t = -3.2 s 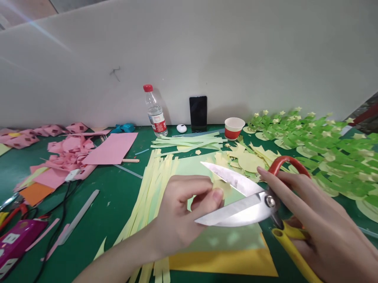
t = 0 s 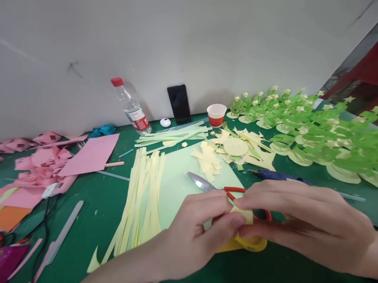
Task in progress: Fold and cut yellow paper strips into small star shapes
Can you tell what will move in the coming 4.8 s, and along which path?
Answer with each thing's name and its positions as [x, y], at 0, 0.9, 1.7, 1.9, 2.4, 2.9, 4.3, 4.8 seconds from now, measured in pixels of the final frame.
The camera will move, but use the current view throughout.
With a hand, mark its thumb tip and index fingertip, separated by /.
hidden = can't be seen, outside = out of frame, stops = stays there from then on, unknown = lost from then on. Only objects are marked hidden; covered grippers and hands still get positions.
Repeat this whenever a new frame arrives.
small folded yellow paper pentagon: [242, 215] [238, 201] [238, 200] [238, 200] [237, 205] [236, 199] [229, 190] [228, 196]
left hand: [242, 212]/[234, 244] [228, 198]/[229, 212] [231, 197]/[233, 215] [232, 196]/[229, 212] [241, 209]/[227, 223] [231, 195]/[225, 220] [227, 192]/[225, 207] [231, 195]/[222, 214]
right hand: [249, 226]/[231, 218] [235, 202]/[227, 202] [235, 199]/[226, 201] [238, 199]/[226, 202] [237, 211]/[221, 206] [235, 198]/[218, 203] [228, 191]/[230, 199] [225, 196]/[233, 208]

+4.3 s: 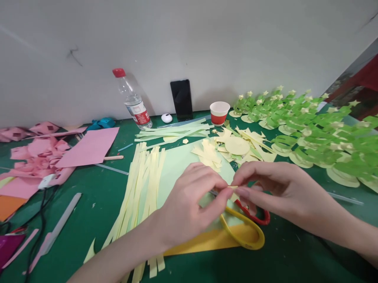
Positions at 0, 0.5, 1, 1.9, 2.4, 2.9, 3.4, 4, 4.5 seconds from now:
small folded yellow paper pentagon: [233, 188] [232, 194] [190, 199] stops
long yellow paper strip: hidden hidden [154, 198] [201, 221] [210, 191] [234, 203] [217, 175] [210, 168] [207, 177]
left hand: [231, 190]/[228, 204] [236, 192]/[224, 211] [156, 155]/[156, 150] [192, 163]/[195, 171] [208, 173]/[214, 177] [222, 184]/[235, 190] [225, 181]/[227, 189] [219, 170]/[208, 191] [222, 174]/[213, 191]
right hand: [232, 188]/[234, 196] [229, 194]/[236, 206] [187, 198]/[188, 197] [194, 185]/[197, 192] [228, 162]/[232, 158] [226, 168]/[232, 163] [228, 176]/[236, 173] [216, 190]/[222, 197] [232, 188]/[232, 200]

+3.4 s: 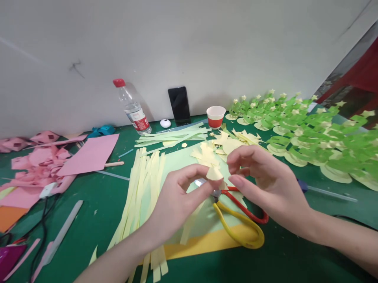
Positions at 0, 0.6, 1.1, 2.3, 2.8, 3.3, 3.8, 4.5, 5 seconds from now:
long yellow paper strip: [214, 176] [207, 170] [205, 178] [230, 219] [223, 182] [212, 182] [228, 185] [222, 189] [223, 187]
left hand: [221, 181]/[223, 188] [215, 171]/[206, 191] [218, 175]/[210, 191] [238, 218]/[222, 240] [221, 185]/[225, 182] [208, 182]/[213, 181] [222, 174]/[219, 179] [227, 194]/[225, 188] [225, 190]/[224, 187]
right hand: [223, 176]/[230, 173] [213, 189]/[219, 196] [227, 187]/[227, 198] [220, 226]/[229, 217] [213, 203]/[226, 195] [215, 189]/[215, 203] [219, 184]/[237, 195] [223, 183]/[230, 196] [223, 184]/[228, 197]

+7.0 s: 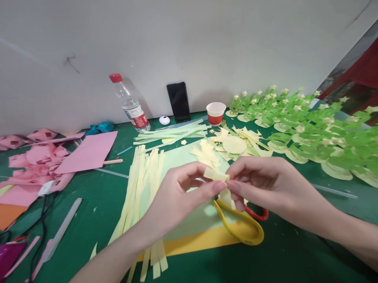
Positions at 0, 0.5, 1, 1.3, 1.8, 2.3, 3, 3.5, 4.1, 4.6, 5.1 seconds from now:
long yellow paper strip: [221, 179] [226, 193] [226, 204] [226, 204] [224, 206] [221, 190] [227, 205] [232, 208] [230, 192] [231, 196] [231, 202]
left hand: [227, 181]/[219, 187] [227, 182]/[214, 205] [218, 185]/[210, 217] [216, 182]/[209, 216] [212, 183]/[207, 215] [218, 182]/[212, 210] [219, 187]/[217, 218] [218, 186]/[210, 216] [228, 193]/[229, 187] [228, 193]/[234, 198] [221, 196]/[227, 202]
right hand: [217, 189]/[229, 195] [223, 188]/[237, 208] [213, 192]/[228, 214] [214, 197]/[228, 217] [215, 201]/[250, 222] [222, 178]/[247, 206] [222, 192]/[246, 222] [214, 195]/[253, 212] [228, 194]/[247, 214] [232, 198]/[247, 214] [235, 202]/[246, 217]

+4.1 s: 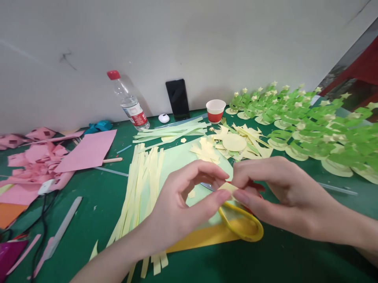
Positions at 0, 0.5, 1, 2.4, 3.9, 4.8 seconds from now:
long yellow paper strip: [229, 189] [231, 194] [230, 199] [233, 209] [229, 210] [226, 195]
left hand: [228, 190]/[229, 184] [227, 191]/[234, 195] [221, 194]/[226, 200] [227, 194]/[216, 213] [224, 179]/[214, 201] [233, 200]/[218, 214]
right hand: [228, 192]/[246, 211] [232, 195]/[247, 212] [235, 199]/[246, 214] [231, 200]/[256, 216] [220, 194]/[246, 213] [223, 188]/[241, 208]

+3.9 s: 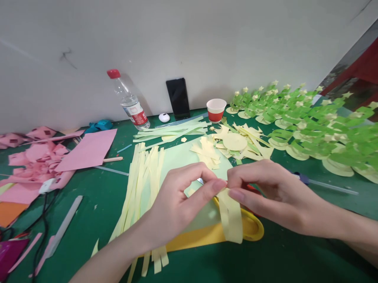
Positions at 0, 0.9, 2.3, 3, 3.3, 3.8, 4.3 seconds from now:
long yellow paper strip: [230, 209] [227, 195] [227, 195] [227, 190] [228, 185] [232, 203] [229, 195]
left hand: [226, 178]/[215, 200] [234, 199]/[219, 213] [227, 185]/[213, 206] [219, 187]/[222, 201] [222, 193]/[223, 202] [218, 197]/[219, 218] [220, 185]/[225, 191]
right hand: [221, 193]/[248, 212] [224, 187]/[243, 207] [223, 181]/[242, 204] [226, 183]/[242, 206] [223, 189]/[234, 206] [225, 204]/[255, 219] [219, 185]/[228, 195]

